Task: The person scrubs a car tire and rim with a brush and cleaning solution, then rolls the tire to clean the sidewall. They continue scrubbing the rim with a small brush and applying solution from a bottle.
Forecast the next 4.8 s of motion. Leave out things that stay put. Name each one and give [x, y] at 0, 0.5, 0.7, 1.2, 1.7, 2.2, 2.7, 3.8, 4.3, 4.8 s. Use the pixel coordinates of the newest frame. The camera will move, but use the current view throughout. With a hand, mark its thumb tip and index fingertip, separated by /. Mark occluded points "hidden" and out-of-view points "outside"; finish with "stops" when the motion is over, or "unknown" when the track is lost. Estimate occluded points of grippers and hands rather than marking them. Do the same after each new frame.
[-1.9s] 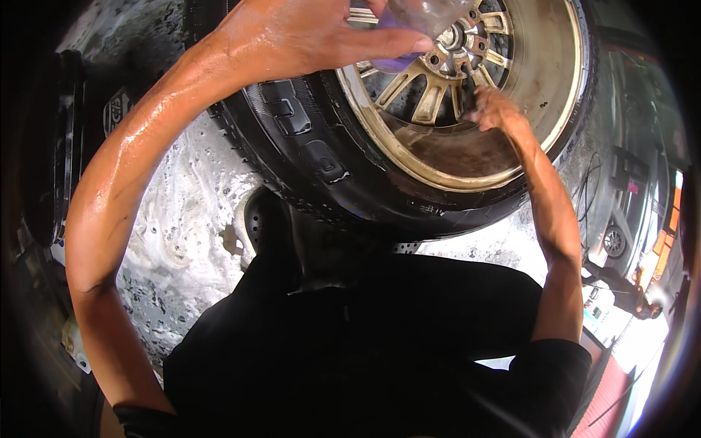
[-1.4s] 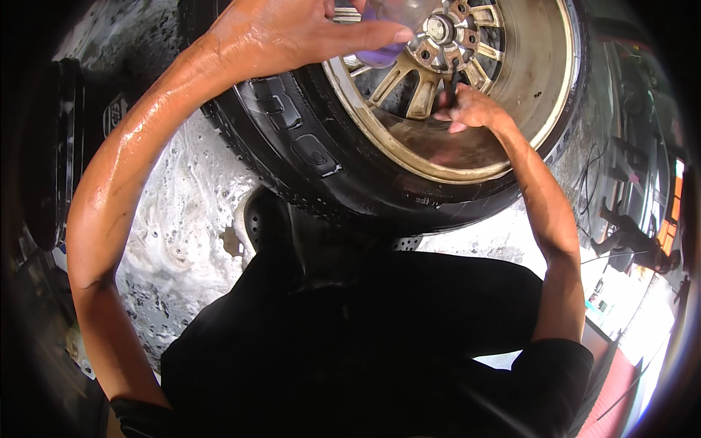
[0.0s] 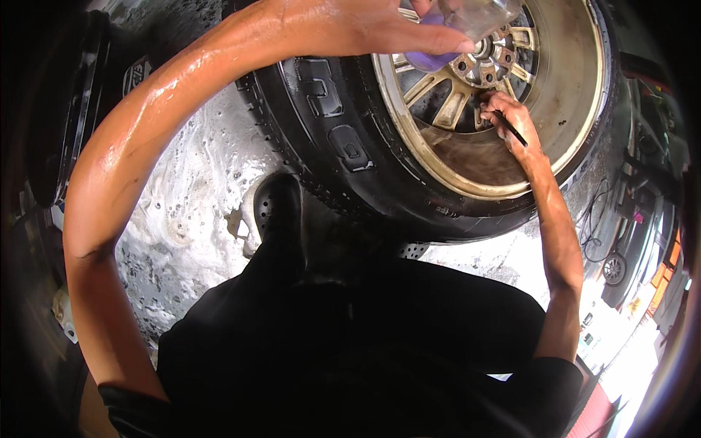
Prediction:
clear bottle of purple solution: [460, 24] [457, 26] [447, 22] [483, 49] [474, 62] [482, 69] [487, 76] outside outside outside
small black detailing brush: [504, 122] [492, 123] [514, 100] [555, 116] [544, 122] [539, 119] [535, 118] [461, 116] [466, 117] [472, 128]
left hand: [458, 40]/[458, 1] [452, 41]/outside [442, 43]/outside [455, 50]/[485, 27] [459, 49]/[485, 42] [468, 50]/[489, 45] [471, 57]/[493, 51] outside outside outside
right hand: [488, 116]/[485, 116] [491, 114]/[488, 114] [503, 107]/[499, 99] [546, 101]/[538, 95] [537, 112]/[530, 105] [532, 108]/[525, 103] [530, 109]/[525, 106] [463, 124]/[455, 114] [465, 123]/[453, 113] [472, 126]/[459, 116]

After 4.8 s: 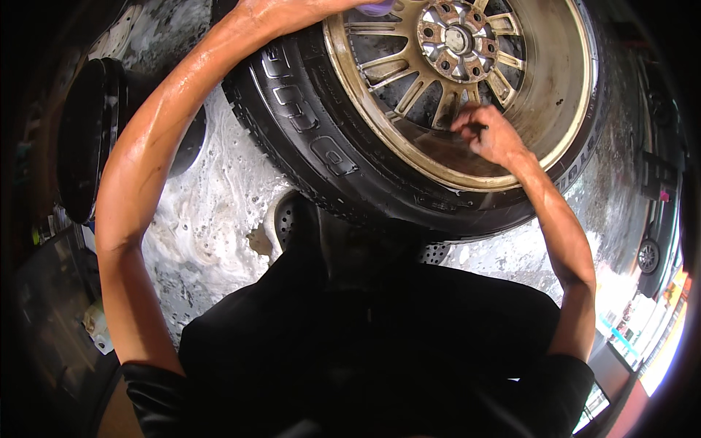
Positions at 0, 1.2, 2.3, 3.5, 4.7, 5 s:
clear bottle of purple solution: [377, 5] [380, 1] outside outside outside outside
small black detailing brush: [473, 127] [490, 116] [532, 69] hidden [446, 78] [444, 75]
right hand: [473, 125]/[458, 117] [490, 124]/[479, 114] [517, 63]/[507, 62] outside/[420, 14] [443, 81]/[437, 77] [446, 81]/[437, 75]

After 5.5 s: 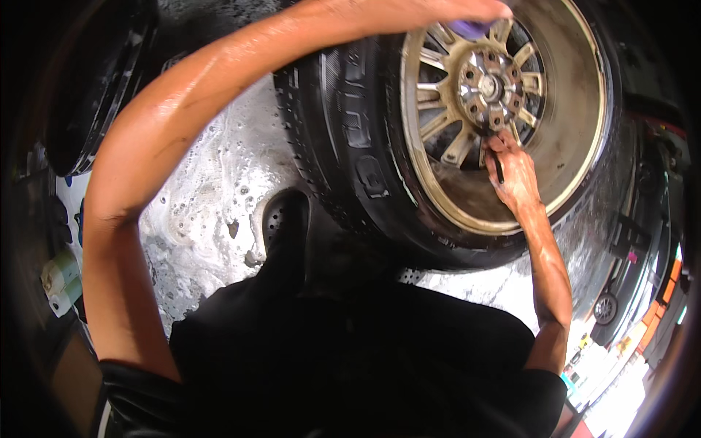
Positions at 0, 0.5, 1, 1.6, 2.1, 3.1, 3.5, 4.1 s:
clear bottle of purple solution: [473, 24] [463, 33] [462, 33] [460, 32] [465, 16] outside outside outside
small black detailing brush: [496, 162] [470, 150] [449, 148] [458, 143] [457, 119] [429, 82] [431, 83] [440, 90]
left hand: [498, 10]/outside [492, 10]/outside [487, 7]/outside [482, 5]/outside outside outside outside outside
right hand: [494, 156]/[488, 145] [464, 148]/[456, 142] [449, 152]/[443, 143] [457, 144]/[448, 134] [452, 118]/[447, 109] [415, 90]/[406, 98] [419, 89]/[411, 98] [429, 97]/[419, 104]

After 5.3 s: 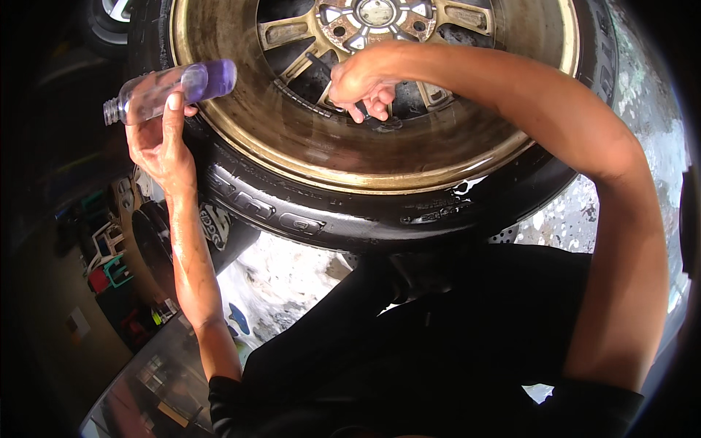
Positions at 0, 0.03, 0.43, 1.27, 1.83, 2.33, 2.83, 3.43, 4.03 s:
clear bottle of purple solution: [173, 91] [174, 90] [171, 93] [175, 86] [197, 73] [258, 49] [271, 76] [264, 98] [269, 89]
small black detailing brush: [342, 88] [334, 81] [351, 79] [412, 91] [476, 57] [509, 21] [465, 16] [523, 39] [550, 31]
left hand: [171, 94]/[155, 75] [171, 94]/[155, 75] [170, 93]/[154, 74] [176, 92]/[160, 72] [193, 86]/[177, 65] [275, 65]/[247, 17] [278, 69]/[245, 22] [261, 86]/[234, 39] [249, 75]/[217, 18]
right hand: [342, 104]/[362, 116] [333, 97]/[348, 112] [344, 92]/[353, 109] [397, 111]/[423, 124] [471, 79]/[489, 90] [491, 45]/[505, 52] [465, 40]/[481, 46] [513, 36]/[528, 42] [525, 37]/[538, 47]

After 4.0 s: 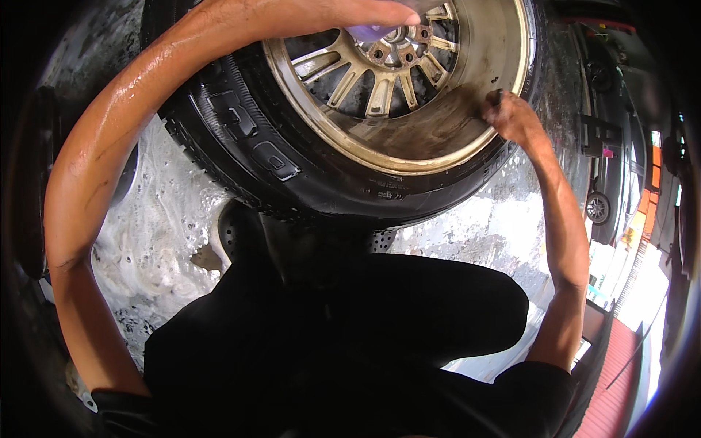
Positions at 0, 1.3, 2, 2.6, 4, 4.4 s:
clear bottle of purple solution: [375, 24] [365, 18] [382, 12] [370, 4] [365, 11] [382, 14]
small black detailing brush: [492, 105] [430, 108] [426, 109] [487, 145] [496, 177] [481, 180]
left hand: [403, 9]/outside [398, 12]/outside [393, 9]/outside outside outside [407, 6]/outside
right hand: [475, 101]/[475, 110] [421, 118]/[424, 131] [403, 122]/[401, 142] [462, 146]/[456, 133] [486, 170]/[487, 163] [474, 171]/[472, 166]

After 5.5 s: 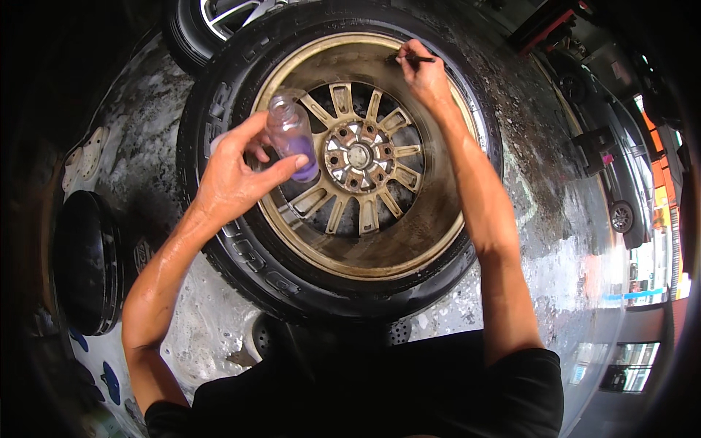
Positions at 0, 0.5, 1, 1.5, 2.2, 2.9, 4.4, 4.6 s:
clear bottle of purple solution: [291, 137] [265, 140] [251, 132] [232, 132] [203, 134] [214, 132] [221, 94] [194, 87]
small black detailing brush: [414, 59] [408, 55] [395, 42] [345, 47] [337, 67] [325, 91] [322, 78] [304, 145]
left hand: [300, 166]/[289, 125] [276, 163]/[264, 124] [261, 157]/[248, 120] [246, 149]/[233, 115] [215, 148]/[201, 116] [201, 154]/[204, 113] [205, 119]/[208, 81] [194, 118]/[182, 76]
right hand: [404, 58]/[406, 55] [382, 44]/[381, 42] [364, 39]/[361, 39] [330, 53]/[325, 50] [303, 69]/[299, 68] [304, 89]/[303, 89] [290, 87]/[299, 84] [278, 146]/[286, 139]

